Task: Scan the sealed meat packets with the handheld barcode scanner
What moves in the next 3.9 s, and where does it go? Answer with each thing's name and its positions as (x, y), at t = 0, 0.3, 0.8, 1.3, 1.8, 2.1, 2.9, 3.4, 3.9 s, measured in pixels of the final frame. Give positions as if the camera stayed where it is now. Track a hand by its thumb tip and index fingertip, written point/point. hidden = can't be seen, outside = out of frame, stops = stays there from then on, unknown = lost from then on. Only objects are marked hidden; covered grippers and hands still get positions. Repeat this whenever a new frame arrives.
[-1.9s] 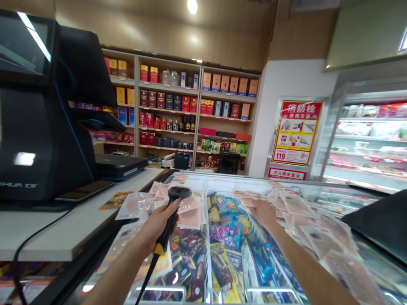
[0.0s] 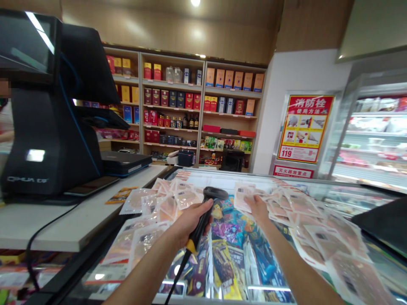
black and yellow handheld barcode scanner: (205, 213) (208, 211) (157, 208) (124, 215) (150, 211) (172, 210) (181, 212) (201, 210) (209, 209)
sealed clear packet of pink meat: (244, 198) (243, 198) (222, 197) (206, 197) (190, 198) stops
sealed clear packet of pink meat: hidden hidden (254, 210) (254, 210) (254, 210) (250, 208) (241, 220) (238, 198) (238, 199)
left hand: (211, 199)/(211, 212) (216, 199)/(215, 211) (168, 194)/(167, 205) (135, 200)/(138, 210) (158, 198)/(159, 209) (180, 197)/(179, 209) (190, 198)/(189, 210) (208, 197)/(208, 210) (216, 197)/(216, 210)
right hand: (247, 198)/(246, 198) (246, 199)/(247, 199) (229, 194)/(230, 191) unknown

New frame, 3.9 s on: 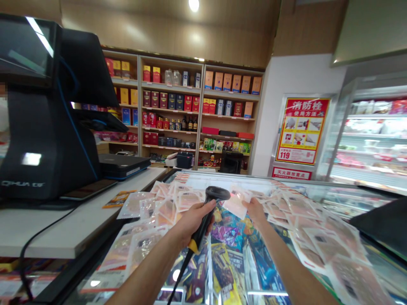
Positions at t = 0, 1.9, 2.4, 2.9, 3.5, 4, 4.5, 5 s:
black and yellow handheld barcode scanner: (208, 213) (189, 192) (197, 196) (195, 197) (206, 202) (208, 204) (210, 201) (173, 198)
sealed clear packet of pink meat: (237, 202) (205, 192) (205, 192) (205, 192) hidden hidden hidden hidden
sealed clear packet of pink meat: hidden (243, 193) (242, 196) (238, 202) (243, 196) (241, 197) (240, 197) hidden
left hand: (215, 200)/(215, 213) (195, 181)/(195, 193) (205, 188)/(203, 199) (201, 188)/(200, 200) (209, 191)/(211, 203) (212, 194)/(212, 205) (214, 191)/(215, 202) (182, 188)/(179, 200)
right hand: (243, 202)/(243, 200) (233, 196)/(235, 189) (248, 200)/(243, 202) (238, 208)/(243, 201) (246, 199)/(247, 198) (245, 201)/(245, 197) (243, 201)/(244, 196) unknown

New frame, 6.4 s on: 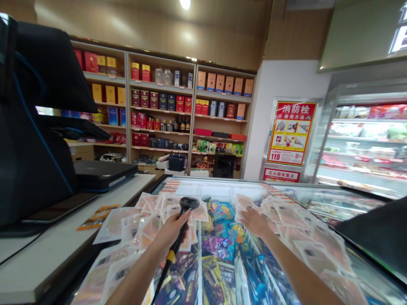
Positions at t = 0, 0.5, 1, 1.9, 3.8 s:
black and yellow handheld barcode scanner: (184, 221) (183, 223) (180, 225) (179, 226) (148, 228)
sealed clear packet of pink meat: (245, 207) (240, 214) (228, 222) (235, 221) hidden
left hand: (192, 211)/(189, 223) (191, 212)/(188, 224) (189, 214)/(186, 225) (188, 214)/(185, 226) (161, 214)/(157, 227)
right hand: (243, 221)/(241, 215) (238, 218)/(246, 212) (235, 223)/(234, 219) (242, 220)/(238, 208) unknown

